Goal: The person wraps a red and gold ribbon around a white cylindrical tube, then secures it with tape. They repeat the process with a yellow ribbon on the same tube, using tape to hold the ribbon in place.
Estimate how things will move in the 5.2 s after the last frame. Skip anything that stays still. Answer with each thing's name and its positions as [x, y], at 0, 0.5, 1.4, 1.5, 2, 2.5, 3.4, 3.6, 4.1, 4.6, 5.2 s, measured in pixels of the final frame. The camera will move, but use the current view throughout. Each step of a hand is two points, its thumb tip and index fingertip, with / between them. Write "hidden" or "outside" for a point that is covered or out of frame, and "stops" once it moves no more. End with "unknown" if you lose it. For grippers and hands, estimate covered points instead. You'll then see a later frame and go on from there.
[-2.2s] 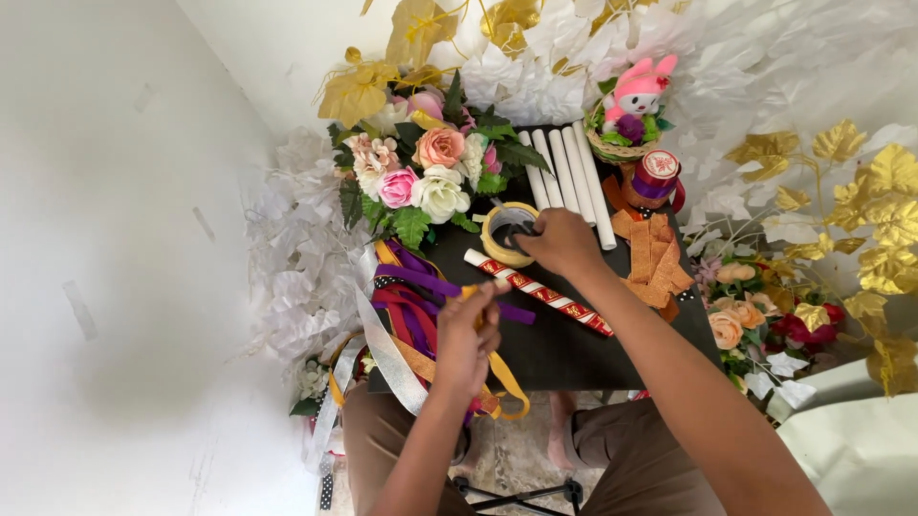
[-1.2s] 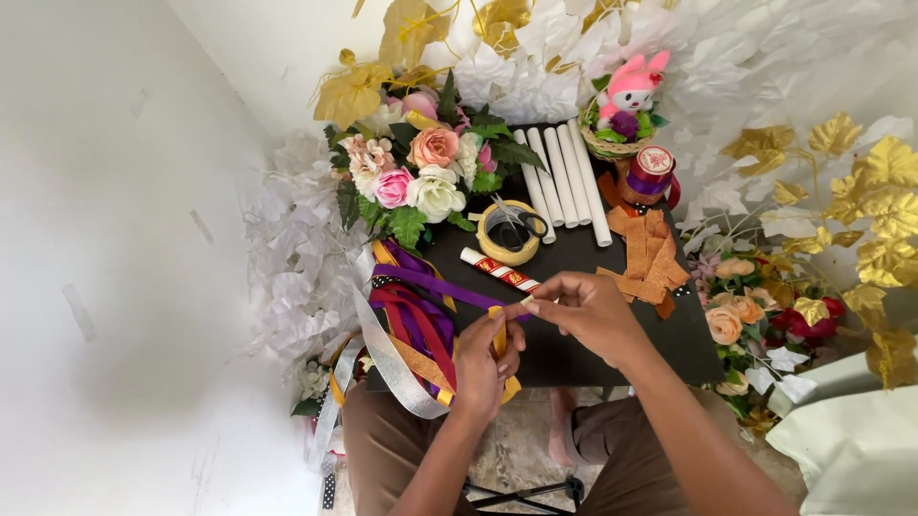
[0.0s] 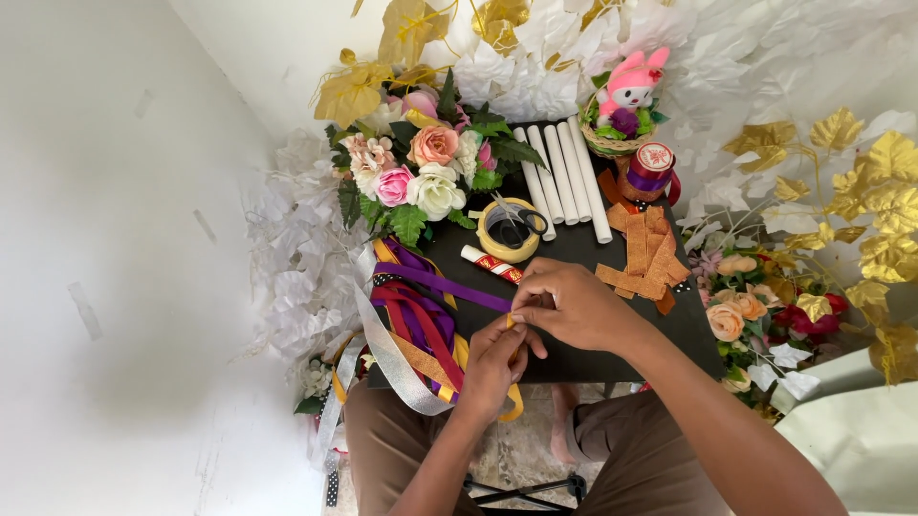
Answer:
white tube wrapped in red and gold ribbon: [509, 274] [509, 274] [509, 274] [509, 274] [509, 274] [509, 274] [531, 286] [526, 302] [514, 310] [544, 377] [544, 377]
yellow ribbon: [514, 396] [520, 335] [523, 370] [526, 370] [556, 356] [632, 372] [570, 318] [563, 343] [573, 364] [613, 391] [609, 389]
left hand: [520, 325]/[544, 316] [528, 336]/[550, 351] [536, 310]/[540, 311] [540, 309]/[544, 309] [536, 308]/[540, 297] [498, 318]/[500, 302] [504, 294]/[492, 285] [492, 277]/[496, 262] [484, 285]/[488, 262] [511, 304]/[547, 287] [520, 308]/[558, 301]
right hand: [516, 312]/[519, 314] [522, 322]/[522, 323] [542, 306]/[527, 272] [556, 290]/[540, 272] [542, 330]/[534, 329] [576, 309]/[584, 299] [573, 322]/[578, 304] [562, 340]/[567, 320] [542, 363]/[566, 327] [615, 308]/[580, 320] [590, 310]/[574, 318]

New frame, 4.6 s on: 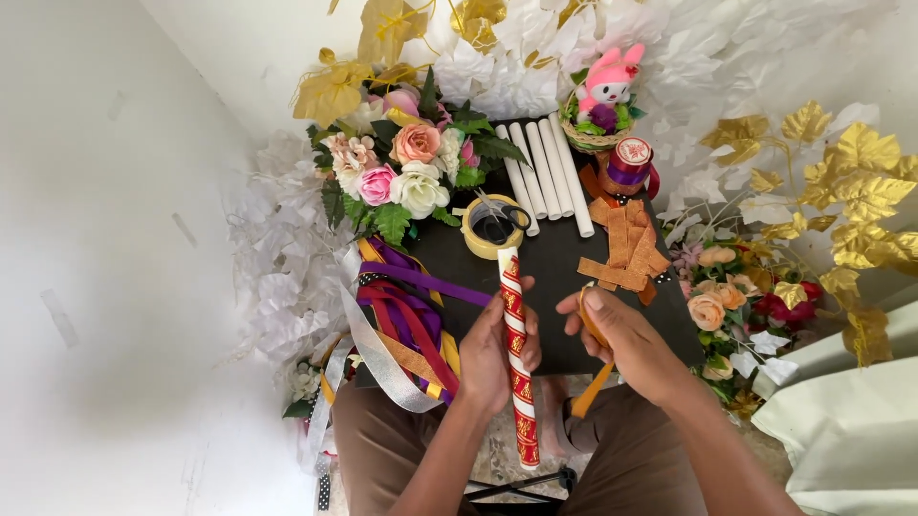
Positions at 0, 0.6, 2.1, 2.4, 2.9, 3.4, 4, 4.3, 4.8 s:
white tube wrapped in red and gold ribbon: [518, 358] [520, 359] [531, 344] [526, 348] [531, 341] [519, 345] [514, 343] [512, 347] [527, 338]
yellow ribbon: [597, 380] [593, 378] [538, 306] [546, 378] [559, 373] [557, 361] [550, 375] [544, 377] [549, 362]
left hand: [495, 298]/[530, 280] [505, 301]/[542, 294] [514, 305]/[538, 310] [513, 301]/[538, 332] [517, 289]/[538, 291] [520, 288]/[532, 262] [506, 287]/[525, 316] [503, 284]/[526, 313] [523, 307]/[521, 269]
right hand: [596, 298]/[563, 312] [573, 302]/[558, 310] [530, 305]/[537, 308] [527, 309]/[535, 312] [534, 282]/[539, 281] [526, 287]/[522, 287] [524, 297]/[521, 291] [518, 299]/[517, 293] [532, 299]/[527, 289]

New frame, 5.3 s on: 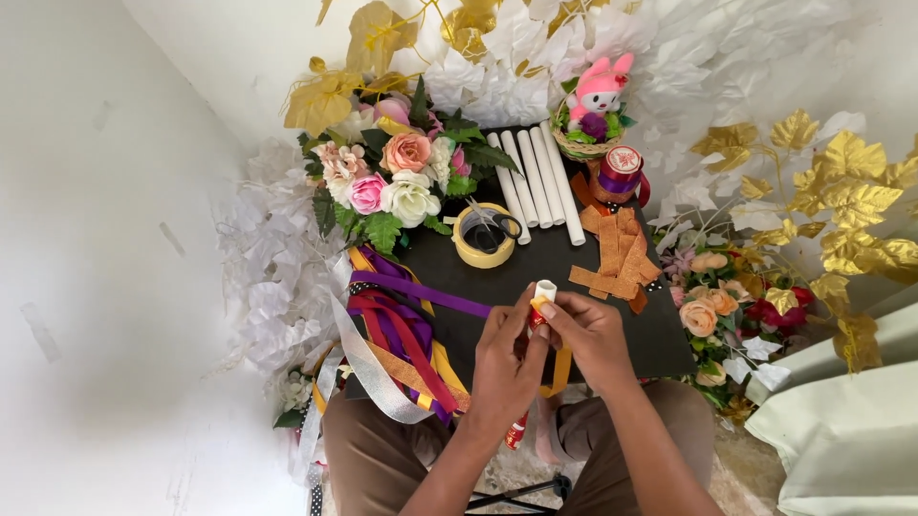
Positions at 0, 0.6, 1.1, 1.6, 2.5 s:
white tube wrapped in red and gold ribbon: [531, 361] [532, 369] [528, 365] [534, 368] [537, 385]
left hand: [541, 328]/[530, 284] [550, 330]/[533, 289] [552, 332]/[526, 292] [557, 342]/[528, 292] [538, 314]/[544, 295]

